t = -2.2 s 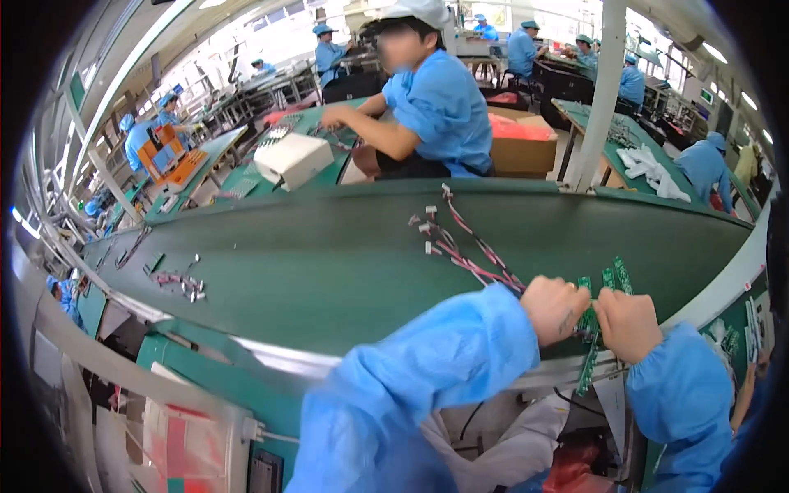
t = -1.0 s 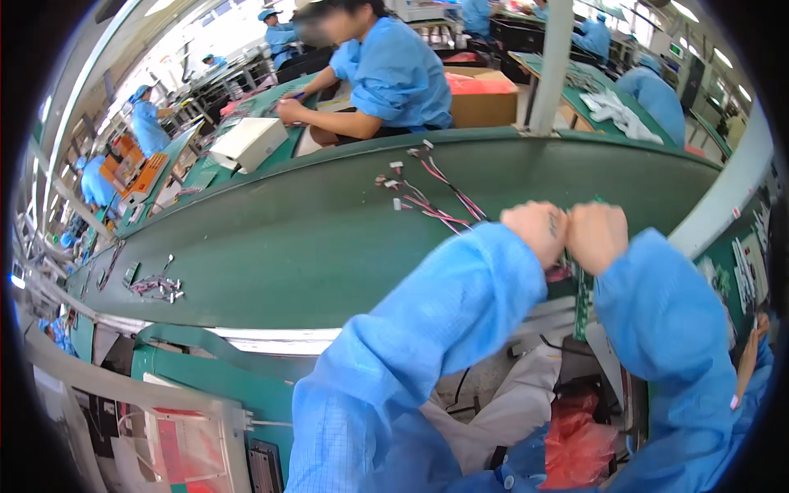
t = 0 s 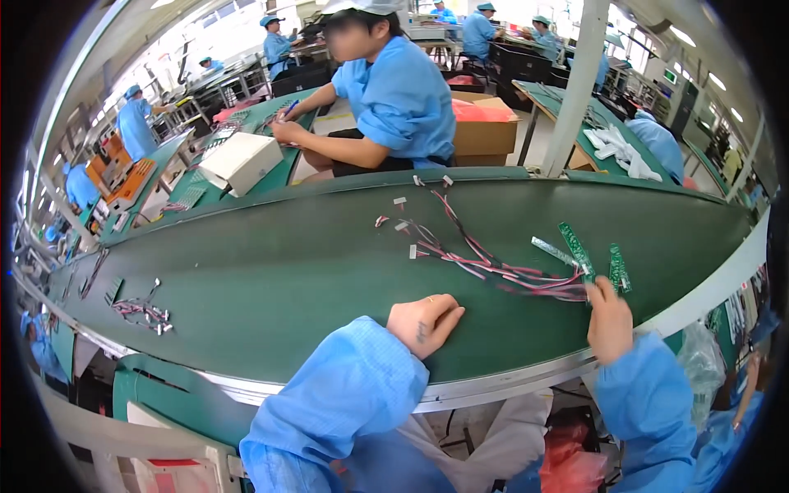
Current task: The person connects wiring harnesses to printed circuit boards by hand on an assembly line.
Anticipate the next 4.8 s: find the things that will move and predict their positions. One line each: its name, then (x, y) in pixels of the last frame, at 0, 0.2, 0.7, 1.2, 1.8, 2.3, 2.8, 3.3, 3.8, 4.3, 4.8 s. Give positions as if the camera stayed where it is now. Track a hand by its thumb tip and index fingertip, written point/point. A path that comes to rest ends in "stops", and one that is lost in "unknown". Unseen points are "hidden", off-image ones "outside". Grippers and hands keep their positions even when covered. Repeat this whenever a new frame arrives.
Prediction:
bunch of narrow green circuit strips with wire harnesses: (565, 282) (558, 262) (559, 266) (559, 266) (559, 266) (566, 266) (561, 263) (562, 269) (562, 263) (567, 263) (556, 264)
left hand: (460, 311)/(454, 310) (462, 312)/(455, 312) (458, 316)/(451, 315) (451, 312)/(445, 308) (439, 321)/(438, 319) (425, 320)/(423, 320) (421, 323)/(420, 322) (390, 283)/(387, 274) (383, 279)/(377, 257) (388, 283)/(384, 262) (397, 291)/(390, 270)
right hand: (594, 315)/(589, 287) (591, 289)/(589, 266) (554, 339)/(559, 311) (450, 262)/(449, 230) (454, 263)/(461, 231) (454, 256)/(469, 227) (458, 259)/(454, 242) (456, 268)/(455, 261) (447, 254)/(447, 246) (443, 252)/(448, 238) (462, 248)/(454, 228)

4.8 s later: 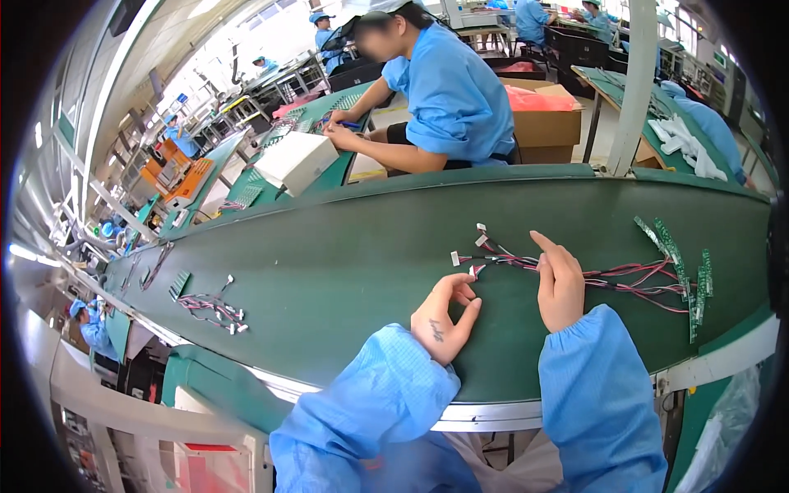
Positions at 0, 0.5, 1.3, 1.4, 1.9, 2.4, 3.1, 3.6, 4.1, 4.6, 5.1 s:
bunch of narrow green circuit strips with wire harnesses: (639, 277) (637, 272) (648, 274) (651, 272) (654, 270) (654, 271) (655, 268) (661, 267) (663, 270) stops
left hand: (476, 302)/(470, 279) (481, 310)/(476, 285) (461, 309)/(463, 295) (455, 309)/(457, 295) (452, 306)/(453, 295) (453, 310)/(454, 306) (452, 315)/(454, 312) (456, 317)/(458, 316) stops
right hand: (547, 257)/(539, 235) (550, 249)/(547, 233) (531, 242)/(540, 258) (532, 239)/(538, 259) (541, 225)/(540, 250) (545, 224)/(543, 248) (539, 225)/(540, 245) stops

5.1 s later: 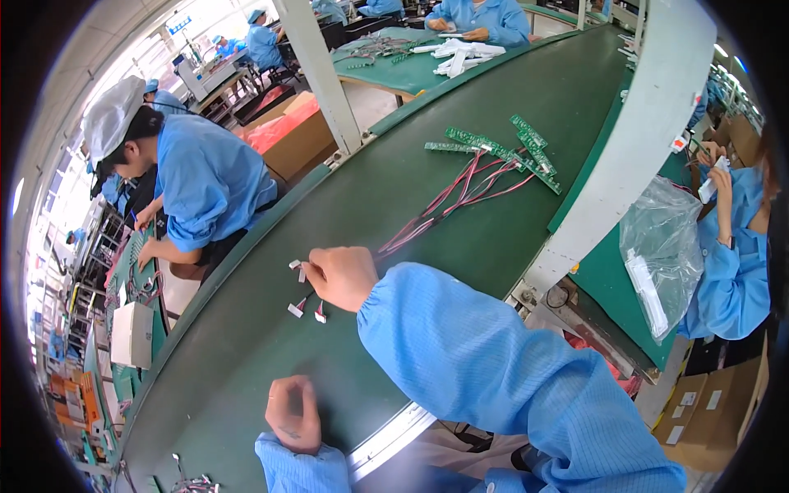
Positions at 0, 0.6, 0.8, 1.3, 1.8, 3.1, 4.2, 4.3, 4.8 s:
bunch of narrow green circuit strips with wire harnesses: (461, 189) (467, 184) (467, 184) (467, 185) (471, 183) (475, 182) (488, 165) stops
square green circuit board panel with wire harnesses: hidden hidden hidden hidden hidden hidden (219, 368) (224, 363) (241, 334)
left hand: (304, 386)/(303, 384) (300, 385)/(300, 384) (296, 387)/(296, 386) (292, 381)/(284, 371) (291, 377)/(285, 369) (317, 381)/(313, 377) (206, 381)/(192, 385) (203, 381)/(194, 384) (222, 367)/(215, 358)
right hand: (304, 265)/(319, 272) (305, 271)/(315, 274) (303, 270)/(313, 272) (297, 272)/(305, 273) (314, 251)/(321, 248) (333, 246)/(346, 251) (320, 291)/(323, 277) (315, 298)/(315, 280) (299, 301)/(288, 265)

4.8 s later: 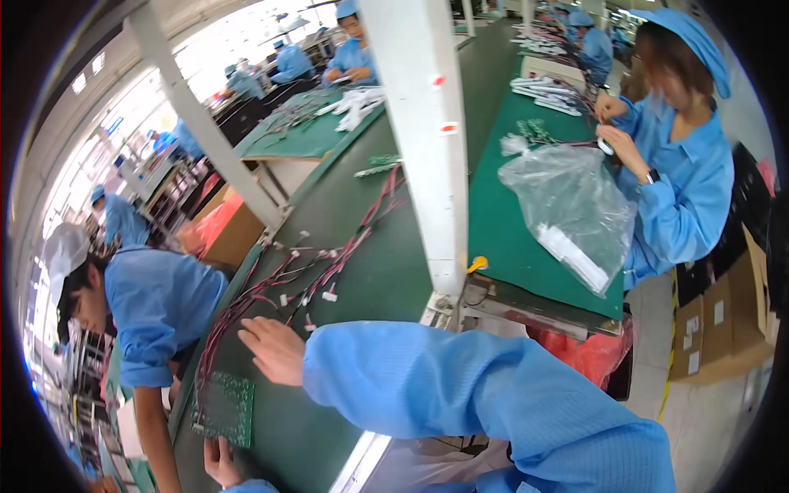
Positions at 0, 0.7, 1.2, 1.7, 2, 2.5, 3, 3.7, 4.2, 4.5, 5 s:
square green circuit board panel with wire harnesses: (226, 408) (243, 412) (247, 408) (244, 421) (247, 424) (240, 420) (238, 422) (248, 425) (311, 408) (317, 401) (262, 412)
left hand: (217, 440)/(209, 433) (236, 451)/(224, 438) (236, 439)/(220, 430) (233, 449)/(218, 436) (236, 445)/(218, 436) (228, 452)/(214, 439) (229, 449)/(215, 437) (237, 458)/(192, 460) (251, 462)/(195, 459) (241, 461)/(198, 454) (262, 456)/(226, 439)
right hand: (258, 363)/(240, 334) (268, 376)/(262, 367) (276, 380)/(272, 371) (270, 385)/(264, 380) (269, 388)/(261, 384) (265, 387)/(261, 382) (264, 383)/(263, 377) (264, 389)/(239, 382) (263, 379)/(252, 382) (270, 380)/(257, 379) (275, 372)/(251, 370)

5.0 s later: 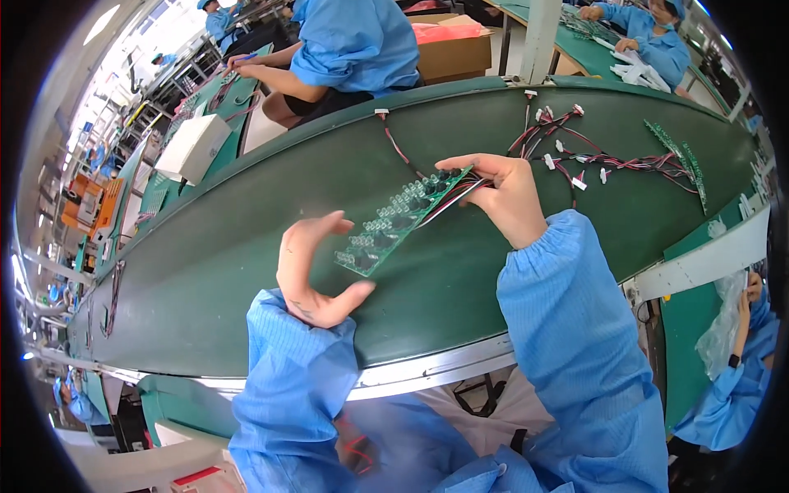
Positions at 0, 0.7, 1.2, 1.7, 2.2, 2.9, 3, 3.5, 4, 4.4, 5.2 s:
square green circuit board panel with wire harnesses: (401, 219) (369, 253) (356, 280) (327, 257) (366, 274) (359, 268) (357, 267) (375, 279) (373, 280) (376, 279) (396, 291)
left hand: (362, 271)/(336, 217) (253, 247)/(321, 219) (239, 274)/(372, 204) (235, 224)/(366, 205) (276, 228)/(405, 223) (282, 220)/(397, 214) (283, 220)/(396, 215) (283, 227)/(417, 236) (298, 224)/(416, 234) (291, 224)/(421, 232) (329, 228)/(446, 264)
right hand: (462, 195)/(438, 169) (441, 211)/(450, 219) (408, 227)/(419, 234) (409, 213)/(418, 209) (419, 196)/(427, 183) (418, 222)/(430, 210) (417, 220)/(429, 206) (431, 215)/(440, 215) (416, 239)/(425, 227) (410, 226)/(424, 217) (431, 214)/(429, 211)

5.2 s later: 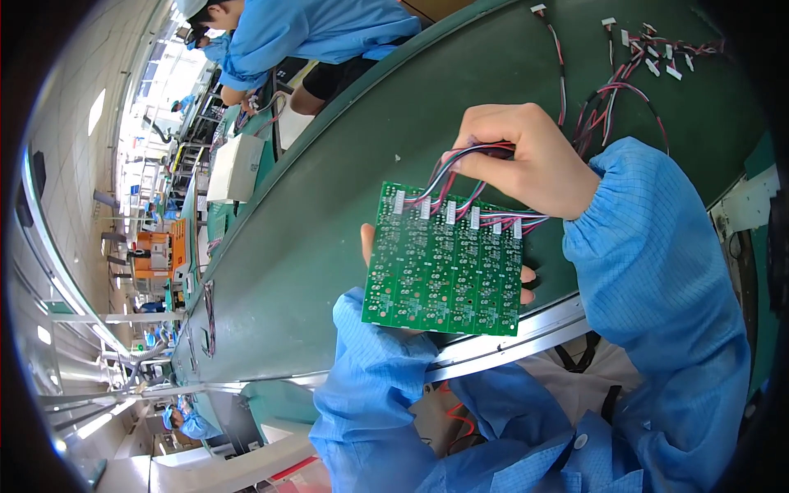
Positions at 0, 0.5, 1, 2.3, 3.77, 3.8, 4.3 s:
square green circuit board panel with wire harnesses: (444, 264) (444, 196) (428, 163) (452, 281) (502, 243) (503, 242) (509, 179)
left hand: (350, 215)/(501, 217) (352, 213)/(455, 175) (378, 195)/(393, 182) (430, 243)/(427, 220) (504, 164)/(490, 162) (508, 160)/(492, 159) (502, 126)/(492, 135)
right hand: (463, 164)/(460, 161) (502, 91)/(491, 106) (489, 92)/(475, 76) (443, 270)/(429, 239) (511, 167)/(537, 164) (518, 165)/(543, 161) (543, 66)/(549, 37)

